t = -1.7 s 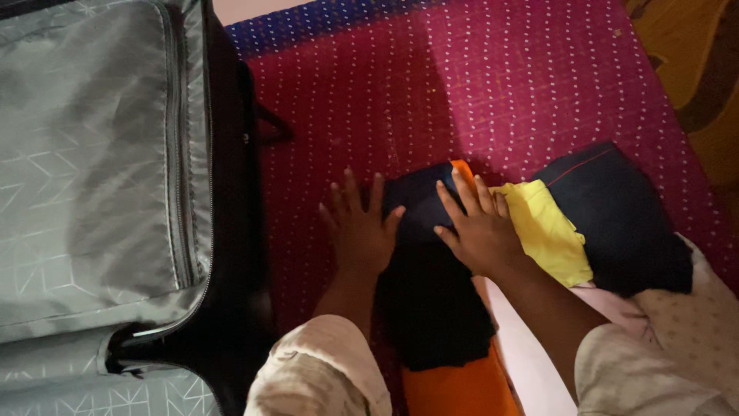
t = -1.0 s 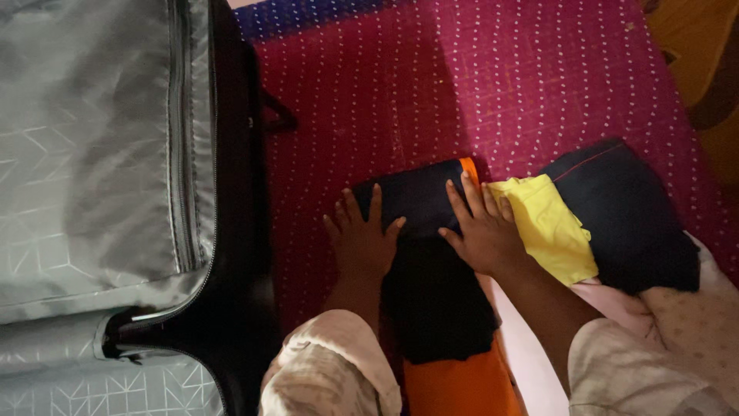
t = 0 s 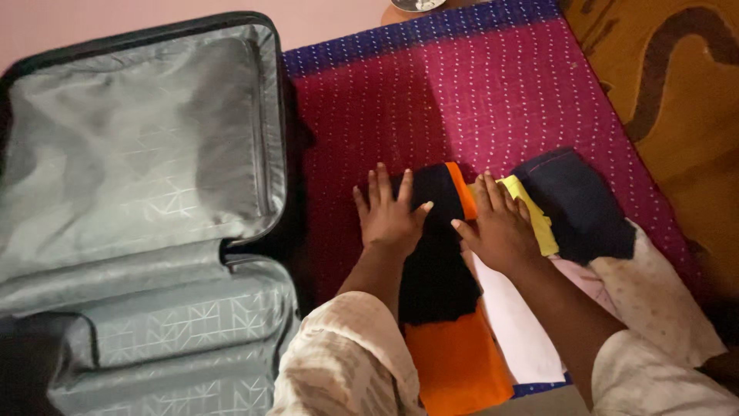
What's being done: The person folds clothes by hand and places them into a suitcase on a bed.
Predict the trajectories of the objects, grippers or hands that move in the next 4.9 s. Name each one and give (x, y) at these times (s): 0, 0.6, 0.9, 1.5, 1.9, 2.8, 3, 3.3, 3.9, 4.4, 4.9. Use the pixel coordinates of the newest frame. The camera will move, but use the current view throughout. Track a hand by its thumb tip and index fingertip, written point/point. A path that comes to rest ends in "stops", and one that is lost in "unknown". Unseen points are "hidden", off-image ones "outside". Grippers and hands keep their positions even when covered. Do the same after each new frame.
black suitcase with grey lining: (139, 266) (139, 266) (139, 266) (139, 266) (139, 266) (139, 266) (139, 266) (139, 266) (139, 266) (177, 270) (180, 269)
grey zippered divider flap: (139, 156) (139, 156) (139, 156) (139, 156) (139, 156) (139, 156) (139, 156) (139, 156) (139, 156) (168, 157) (160, 148)
left hand: (429, 205)/(405, 170) (430, 219)/(405, 171) (416, 229)/(386, 173) (355, 275)/(314, 192) (239, 368)/(193, 260) outside outside outside outside outside outside
right hand: (455, 223)/(480, 177) (455, 243)/(494, 185) (446, 260)/(486, 195) (417, 315)/(486, 227) (366, 401)/(468, 297) outside/(222, 334) outside/(194, 314) (144, 382)/(169, 251) (212, 346)/(232, 244) (294, 351)/(266, 258) (294, 366)/(263, 271)

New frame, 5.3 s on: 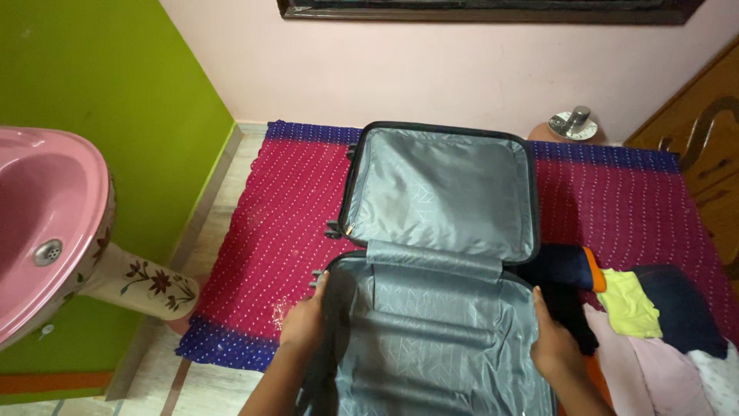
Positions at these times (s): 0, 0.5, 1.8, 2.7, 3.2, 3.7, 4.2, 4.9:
black suitcase with grey lining: (434, 263) (433, 264) (444, 262) (435, 248) (428, 248) (421, 244) (419, 242) (413, 237)
left hand: (314, 315)/(323, 272) (315, 317)/(320, 273) (343, 215)/(338, 214) (333, 210)/(338, 217) (347, 217)/(335, 210) (351, 221)/(335, 213) stops
right hand: (544, 343)/(540, 287) (541, 348)/(540, 290) (377, 231)/(373, 213) (343, 218)/(343, 214) (352, 197)/(355, 192) (361, 172)/(365, 168) (366, 151)/(369, 147) (371, 135)/(375, 132)

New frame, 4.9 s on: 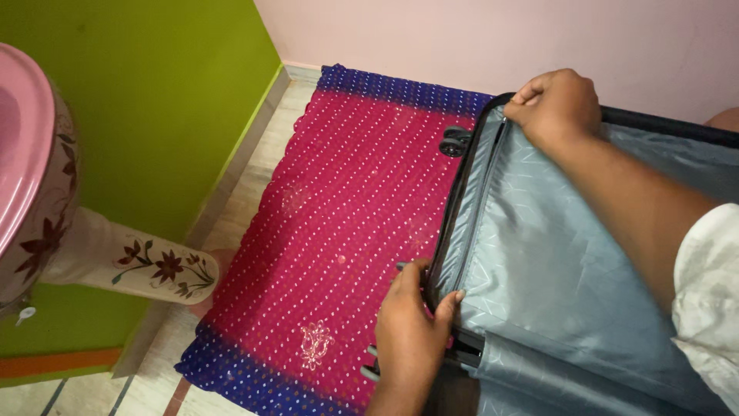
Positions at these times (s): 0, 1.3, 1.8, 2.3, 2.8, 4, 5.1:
black suitcase with grey lining: (589, 347) (603, 353) (629, 378) (647, 394) (654, 396) (653, 413) (639, 413)
left hand: (457, 295)/(427, 268) (457, 291)/(429, 267) (461, 291)/(432, 265) (465, 294)/(436, 266) (471, 293)/(441, 266) (474, 294)/(443, 264) (468, 296)/(435, 266)
right hand: (509, 111)/(518, 107) (632, 126)/(646, 115) (704, 148)/(677, 163) (733, 158)/(721, 168) outside outside outside

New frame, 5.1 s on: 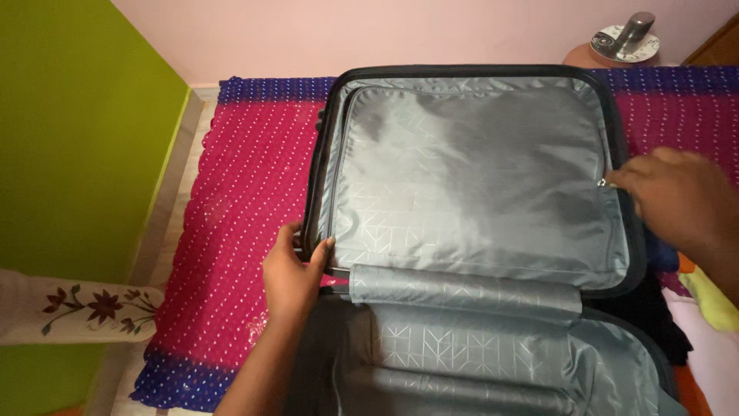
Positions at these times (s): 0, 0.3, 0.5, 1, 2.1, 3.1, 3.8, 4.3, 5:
grey zippered divider flap: (473, 179) (473, 179) (473, 179) (473, 179) (473, 179) (479, 170) (501, 216) (489, 290) (488, 349)
left hand: (329, 241)/(302, 225) (330, 242)/(302, 226) (330, 240)/(302, 225) (329, 240)/(302, 225) (358, 150)/(334, 123) (382, 111)/(387, 120) (339, 217)/(342, 218) (285, 369)/(294, 346) outside
right hand: (639, 198)/(609, 174) (639, 222)/(616, 198) (633, 236)/(620, 218) (644, 273)/(621, 254) (588, 157)/(628, 124) (577, 134)/(579, 130) (675, 233)/(684, 193) (694, 364)/(683, 321) outside

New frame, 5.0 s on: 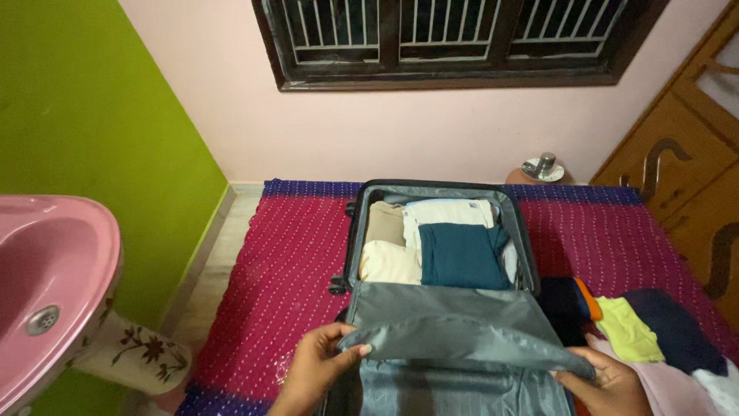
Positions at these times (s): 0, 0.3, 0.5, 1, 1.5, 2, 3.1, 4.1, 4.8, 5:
grey zippered divider flap: (453, 326) (448, 345) (443, 354) (440, 358) (435, 353) (434, 341) stops
folded teal garment: (462, 254) (462, 254) (462, 254) (462, 254) (462, 254) (462, 254) (462, 254) (462, 257) (479, 241) (487, 254)
left hand: (364, 353)/(363, 341) (340, 394)/(351, 383) (338, 415)/(346, 403) outside (364, 414)/(361, 403) (384, 360)/(376, 341) (443, 239)/(422, 221) (442, 240)/(428, 242) (455, 217)/(448, 215) (465, 229)/(454, 222)
right hand: (558, 374)/(554, 356) (560, 412)/(551, 393) outside/(532, 406) outside/(523, 394) (516, 392)/(514, 366) (507, 361)/(510, 329) (476, 258)/(500, 242) (481, 254)/(497, 254) (510, 237)/(502, 234) (522, 250)/(513, 248)

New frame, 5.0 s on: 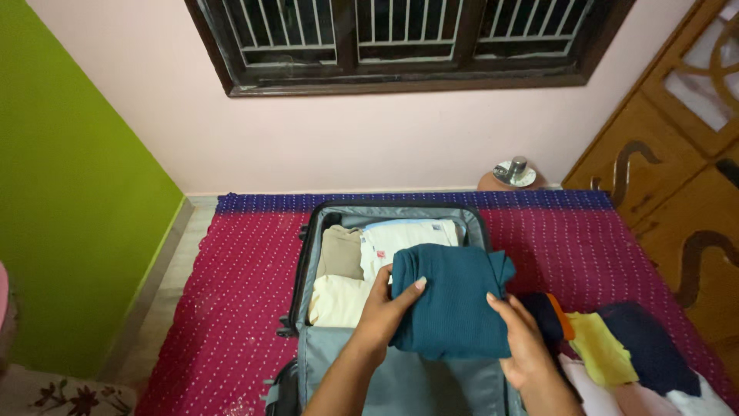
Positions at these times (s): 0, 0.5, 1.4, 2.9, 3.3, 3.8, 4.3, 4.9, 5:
folded teal garment: (451, 302) (475, 339) (493, 399) outside outside outside outside outside outside
left hand: (421, 279)/(411, 265) (438, 323)/(423, 299) (448, 412)/(414, 358) outside outside outside outside outside outside
right hand: (493, 296)/(483, 290) (529, 343)/(513, 318) (558, 397)/(539, 369) outside outside outside outside outside outside

